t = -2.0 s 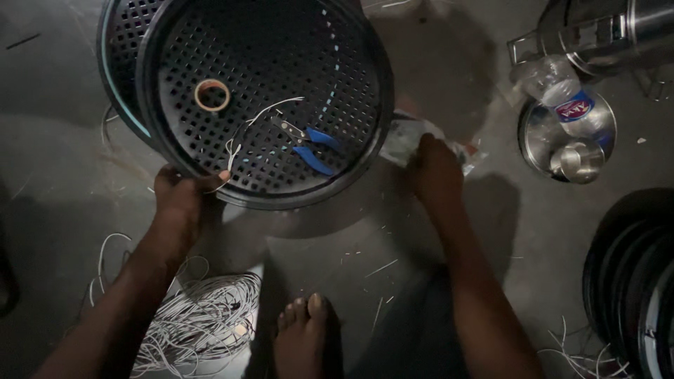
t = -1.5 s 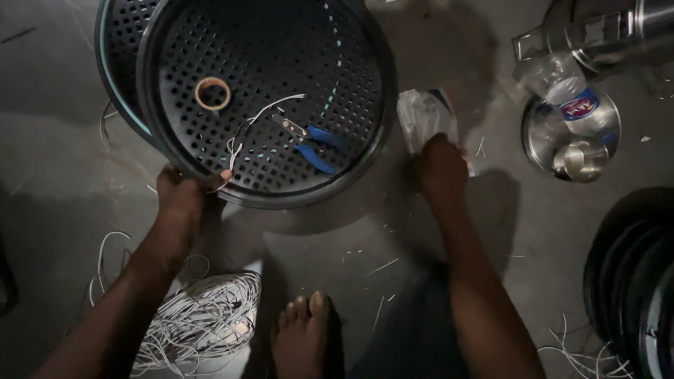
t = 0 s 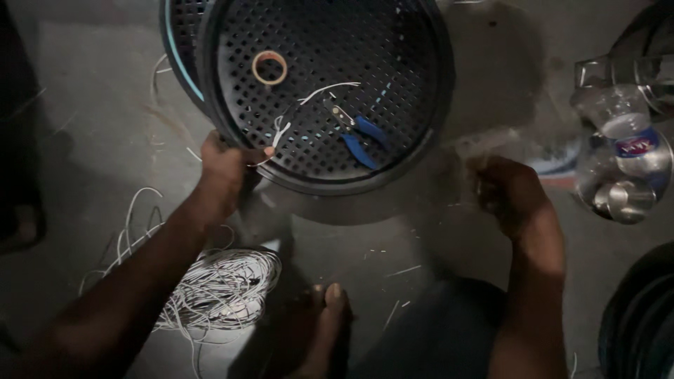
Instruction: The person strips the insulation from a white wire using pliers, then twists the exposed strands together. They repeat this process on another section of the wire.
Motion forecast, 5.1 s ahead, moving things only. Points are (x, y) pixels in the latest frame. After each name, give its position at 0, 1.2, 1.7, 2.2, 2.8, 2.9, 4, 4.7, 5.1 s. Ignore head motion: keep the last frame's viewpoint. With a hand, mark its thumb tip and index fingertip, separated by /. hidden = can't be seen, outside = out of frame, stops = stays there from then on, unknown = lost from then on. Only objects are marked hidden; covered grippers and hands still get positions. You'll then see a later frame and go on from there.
white wire with black sleeve: (289, 114) (289, 128) stops
small white cable tie: hidden (292, 168) (292, 171) (288, 172) (287, 170) (287, 169) (278, 169) (288, 171) (288, 173)
left hand: (267, 152)/(245, 134) (257, 159)/(259, 147) (257, 162)/(258, 154) (259, 160)/(258, 159) (255, 162)/(253, 152) (255, 162)/(252, 152) (255, 159)/(256, 154) (249, 162)/(254, 157) (254, 167)/(257, 169)
right hand: (485, 165)/(474, 167) (304, 174)/(306, 175) (305, 177)/(307, 176) (299, 178)/(301, 178) (299, 176)/(302, 174) (298, 175)/(301, 173) (286, 173)/(292, 167) (295, 176)/(300, 171) (297, 182)/(302, 178)

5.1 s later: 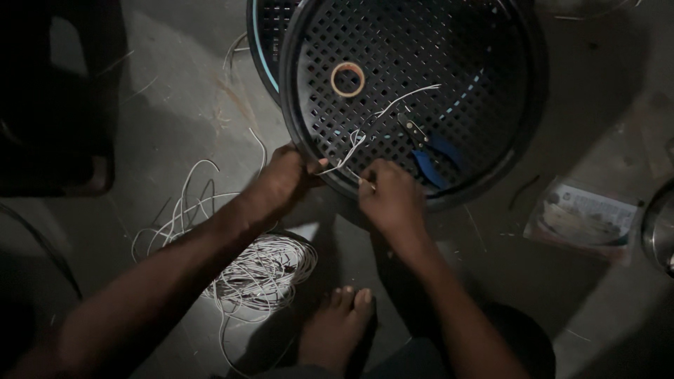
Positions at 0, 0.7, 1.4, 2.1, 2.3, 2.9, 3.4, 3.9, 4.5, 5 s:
white wire with black sleeve: (361, 131) (341, 124) (366, 137) (371, 136) stops
left hand: (321, 162)/(324, 164) (312, 157)/(282, 139) (335, 187)/(331, 163) (329, 168)/(333, 153) (336, 161)/(338, 142) (345, 168)/(347, 147) (346, 161)/(349, 153) (346, 159)/(350, 148) (332, 158)/(313, 124) (336, 155)/(339, 140)
right hand: (363, 186)/(368, 182) (358, 176)/(361, 167) (359, 177)/(360, 168) (361, 174)/(361, 154) (361, 175)/(360, 161) (362, 171)/(363, 160) (365, 161)/(369, 155) (366, 163)/(366, 154) (366, 179)/(372, 180) (367, 182)/(369, 180)

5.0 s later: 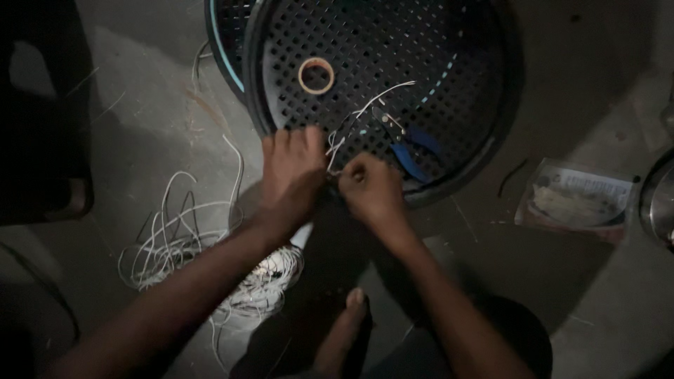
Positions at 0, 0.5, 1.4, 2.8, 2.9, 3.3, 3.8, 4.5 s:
left hand: (310, 157)/(310, 141) (314, 168)/(312, 150) (323, 165)/(329, 154) (325, 171)/(332, 152) (322, 170)/(329, 151) (323, 170)/(327, 158) stops
right hand: (345, 180)/(348, 178) (331, 168)/(337, 161) (337, 163)/(338, 157) (336, 163)/(337, 159) (337, 163)/(338, 158) (335, 165)/(337, 159) (338, 166)/(345, 153) (340, 166)/(344, 155)

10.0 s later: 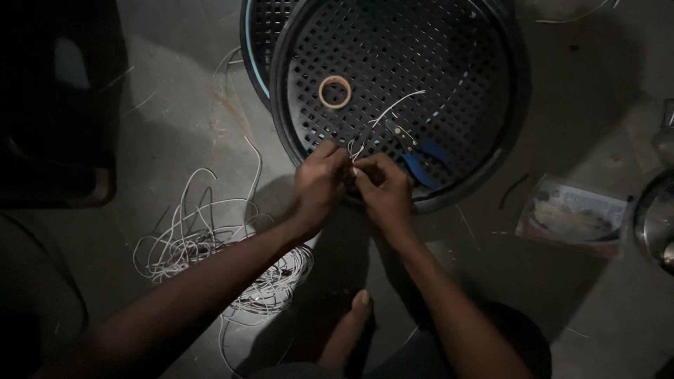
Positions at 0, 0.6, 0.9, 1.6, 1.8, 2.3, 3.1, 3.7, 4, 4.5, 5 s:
left hand: (347, 169)/(345, 166) (346, 170)/(351, 160) (347, 169)/(349, 163) (348, 165)/(350, 170) (352, 167)/(351, 168) (345, 160)/(352, 165) (345, 154)/(348, 163) (344, 170)/(346, 163) (333, 164)/(342, 174) (335, 180)/(337, 158) (339, 178)/(331, 161)
right hand: (357, 172)/(356, 167) (357, 171)/(358, 165) (357, 170)/(358, 164) (355, 170)/(360, 164) (357, 169)/(360, 162) (357, 167)/(359, 161) (354, 165)/(358, 165) (352, 168)/(355, 166) (353, 175)/(355, 173) (350, 186)/(350, 180) (356, 183)/(355, 181)

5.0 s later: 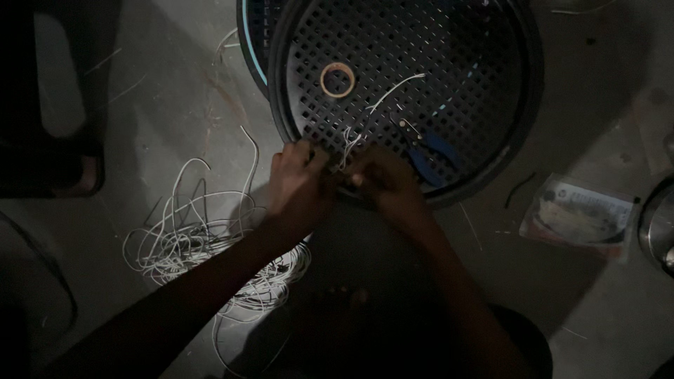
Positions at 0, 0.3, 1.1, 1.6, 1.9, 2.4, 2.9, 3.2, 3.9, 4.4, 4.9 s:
white wire with black sleeve: (361, 124) (360, 125) (358, 123) (360, 125) (362, 132) (362, 131) (363, 132) (362, 133) (369, 138) stops
left hand: (340, 175)/(332, 157) (344, 180)/(325, 162) (317, 165)/(332, 147) (321, 146)/(323, 160) (320, 157)/(319, 153) (318, 155)/(321, 150) (322, 154)/(320, 139) (325, 142)/(321, 144) (324, 162)/(325, 157) (326, 180)/(322, 159) (325, 188)/(325, 171)
right hand: (358, 180)/(356, 178) (353, 182)/(355, 176) (350, 170)/(348, 156) (345, 169)/(348, 158) (345, 172)/(341, 164) (350, 174)/(347, 163) (354, 171)/(345, 155) (343, 162)/(347, 161) (347, 169)/(344, 161) (353, 172)/(345, 162) (351, 172)/(344, 166)

